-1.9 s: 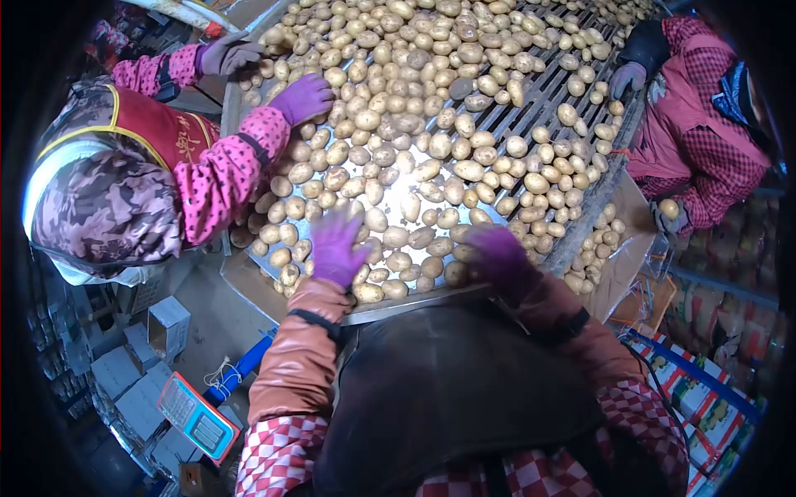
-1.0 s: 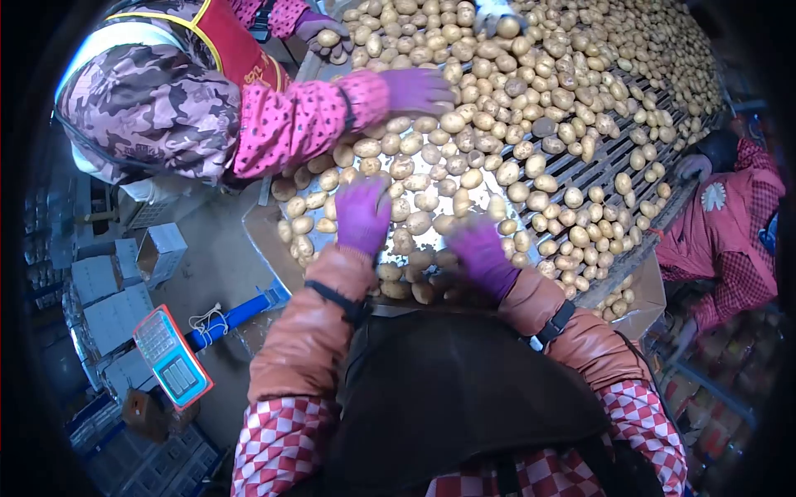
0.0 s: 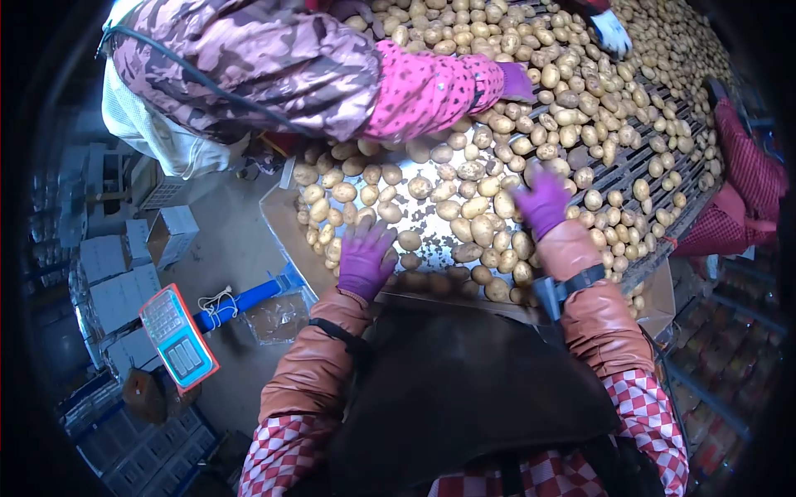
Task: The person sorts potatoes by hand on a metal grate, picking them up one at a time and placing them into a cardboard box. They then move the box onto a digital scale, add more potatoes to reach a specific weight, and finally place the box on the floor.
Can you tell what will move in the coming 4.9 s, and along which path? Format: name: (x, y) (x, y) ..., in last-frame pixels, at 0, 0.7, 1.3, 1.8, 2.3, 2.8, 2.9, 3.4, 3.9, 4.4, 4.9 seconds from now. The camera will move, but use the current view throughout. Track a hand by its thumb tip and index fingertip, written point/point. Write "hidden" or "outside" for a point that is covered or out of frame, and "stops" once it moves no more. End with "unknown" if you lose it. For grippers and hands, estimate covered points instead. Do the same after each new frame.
elongated pale potato: hidden hidden (568, 131) (578, 165) (615, 278) (621, 325) (612, 303) (553, 262) (526, 275) (514, 283) hidden
left hand: (393, 253)/(393, 231) (423, 251)/(421, 215) (411, 250)/(403, 211) (465, 271)/(482, 232) (474, 261)/(496, 221) (548, 283)/(563, 261) (595, 318)/(618, 293) (549, 283)/(548, 243) (519, 286)/(523, 268) (506, 290)/(506, 276) (408, 243)/(412, 215)
right hand: (511, 189)/(534, 165) (543, 269)/(555, 250) (562, 140)/(581, 122) (592, 161)/(582, 145) (621, 278)/(614, 265) (630, 325)/(624, 313) (616, 305)/(610, 289) (569, 258)/(547, 249) (535, 261)/(519, 253) (519, 270)/(498, 265) (545, 250)/(557, 225)

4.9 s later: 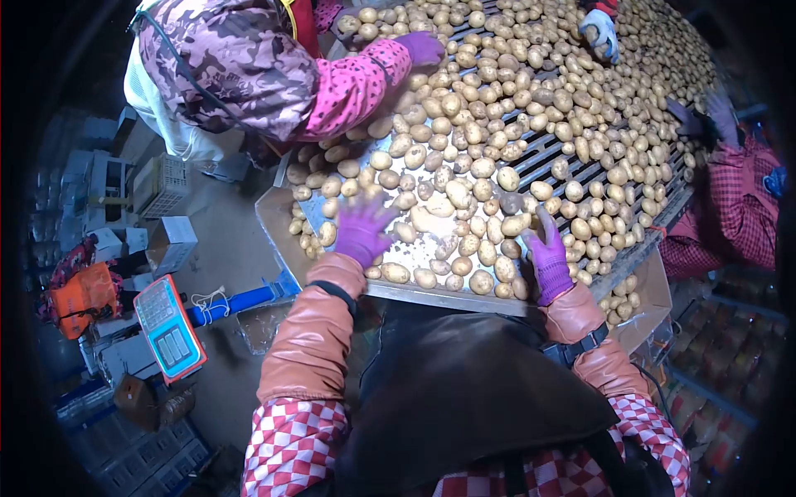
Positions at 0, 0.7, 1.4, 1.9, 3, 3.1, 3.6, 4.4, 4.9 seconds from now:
round yellow potato: hidden hidden (523, 284) (610, 347) hidden hidden hidden hidden hidden
left hand: (392, 236)/(396, 208) (410, 226)/(410, 199) (462, 129)/(463, 111) (460, 214)/(479, 186) (410, 270)/(406, 238) (393, 264)/(386, 234) (366, 169)/(357, 148) (382, 227)/(383, 215) (452, 212)/(445, 211)
right hand: (525, 235)/(537, 212) (500, 270)/(515, 240) (526, 278)/(532, 255) (610, 342)/(614, 334) (500, 232)/(495, 212) (487, 244)/(485, 218) (421, 260)/(424, 225) (456, 276)/(459, 250) (516, 290)/(519, 272)

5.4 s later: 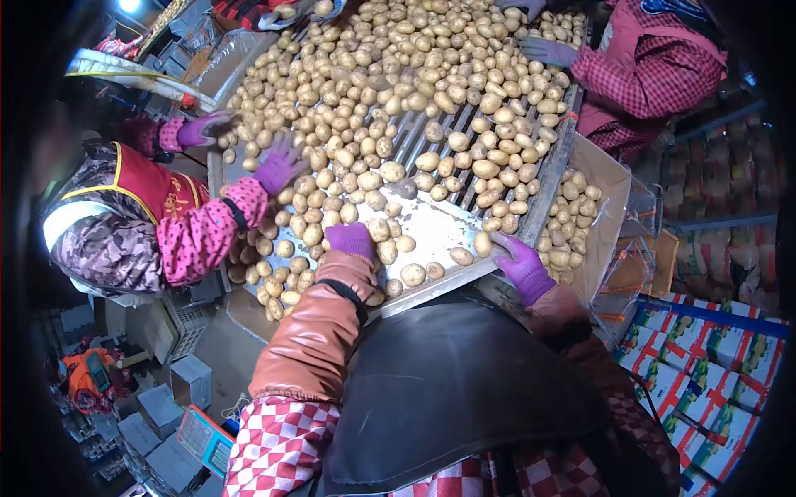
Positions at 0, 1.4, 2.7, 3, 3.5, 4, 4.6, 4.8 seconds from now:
large oval yellow potato: (484, 244) (450, 228) hidden hidden hidden hidden hidden hidden
oval yellow potato: hidden hidden (520, 172) (548, 198) hidden hidden hidden hidden
blemished pale potato: hidden hidden hidden hidden hidden hidden (465, 122) (462, 150)
left hand: (361, 236)/(360, 238) (372, 279)/(359, 248) (407, 272)/(398, 231) (418, 255)/(411, 216) (415, 258)/(409, 221) (353, 285)/(342, 262) (346, 267)/(330, 235) (347, 266)/(329, 236)
right hand: (494, 256)/(491, 234) (448, 227)/(439, 214) (536, 169)/(521, 160) (556, 193)/(544, 184) (552, 176)/(543, 163) (451, 106)/(453, 95) (460, 118)/(452, 114) (473, 142)/(455, 137)

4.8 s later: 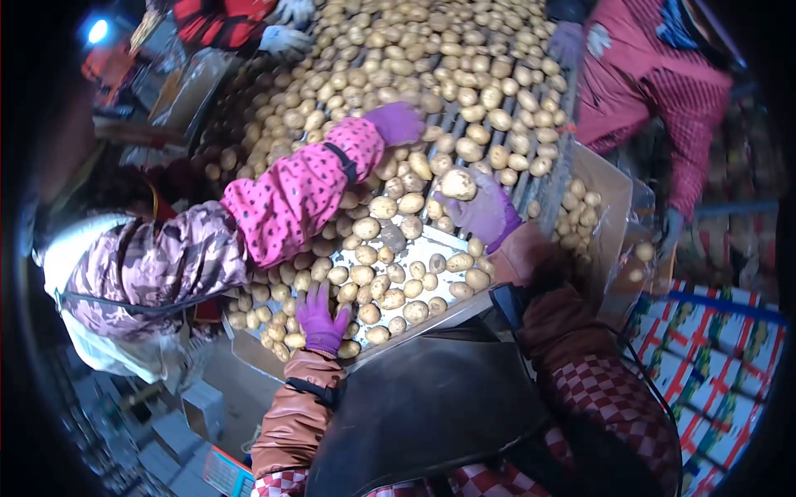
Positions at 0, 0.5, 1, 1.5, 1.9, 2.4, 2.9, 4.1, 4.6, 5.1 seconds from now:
blemished pale potato: (458, 185) (519, 237) (659, 208) hidden hidden hidden hidden hidden hidden hidden
left hand: (347, 310)/(325, 282) (353, 297)/(329, 275) (354, 305)/(329, 284) (315, 350)/(296, 338) (300, 337)/(287, 329) (314, 311)/(291, 288) (295, 338)/(281, 328) (338, 340)/(314, 319) (280, 311)/(262, 298) (309, 317)/(288, 299)
right hand: (469, 175)/(449, 170) (498, 250)/(510, 223) (641, 201)/(626, 188) (433, 240)/(425, 234) (343, 280)/(331, 249) (310, 262)/(296, 241) (338, 312)/(319, 294) (340, 293)/(330, 267) (424, 286)/(426, 249) (378, 291)/(375, 264)

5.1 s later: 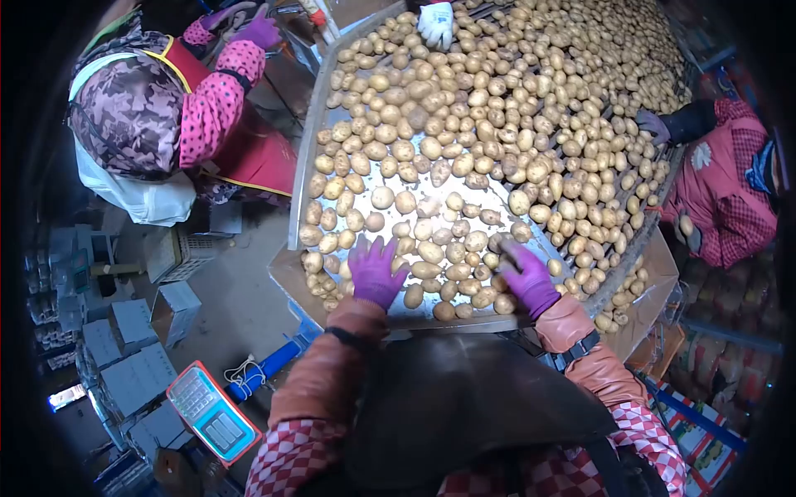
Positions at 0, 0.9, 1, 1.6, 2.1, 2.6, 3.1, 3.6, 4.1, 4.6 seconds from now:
small brownish potato: hidden hidden hidden hidden (534, 278) (555, 290) (547, 294) (558, 293) (556, 297) (553, 300)
left hand: (405, 265)/(395, 237) (408, 202)/(392, 178) (417, 233)/(404, 201) (486, 241)/(486, 239) (538, 294)/(543, 261) (564, 296)/(556, 271) (544, 284)/(537, 272) (561, 296)/(537, 281) (545, 297)/(542, 286) (547, 279)/(545, 277)
right hand: (501, 269)/(505, 243) (496, 298)/(490, 277) (527, 292)/(526, 273) (532, 282)/(528, 265) (542, 269)/(528, 260) (575, 277)/(545, 280) (569, 287)/(545, 281) (570, 314)/(566, 269) (549, 320)/(555, 276) (572, 324)/(565, 275)

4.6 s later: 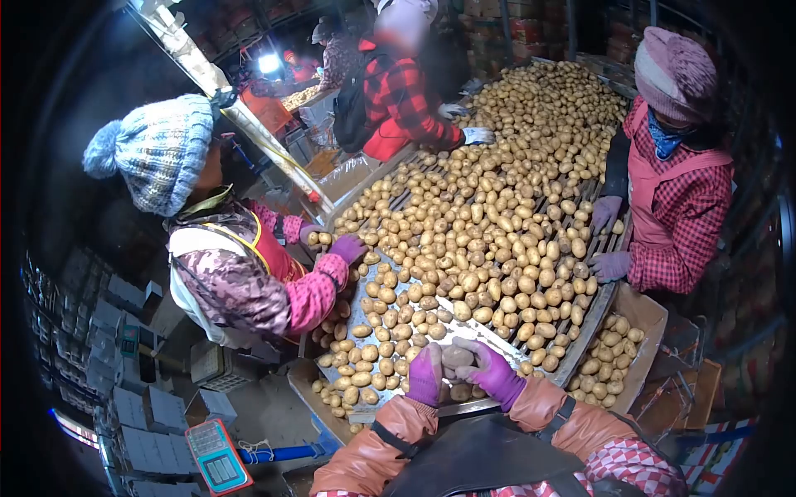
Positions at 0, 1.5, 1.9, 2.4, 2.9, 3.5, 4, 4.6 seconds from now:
small brownish potato: (449, 362) (476, 368) (476, 366) (465, 355) (469, 361) hidden hidden hidden
left hand: (438, 345)/(450, 349) (484, 378)/(470, 344) (484, 377)/(474, 348) (474, 366)/(462, 338) (482, 373)/(471, 341) (446, 349)/(435, 339) (413, 381)/(409, 364) (379, 405)/(380, 385)
right hand: (459, 374)/(455, 341) (478, 351)/(469, 352) (467, 371)/(460, 358) (476, 343)/(462, 352) (462, 369)/(458, 355) (482, 357)/(474, 356) (515, 422)/(509, 415) (525, 325)/(520, 322)

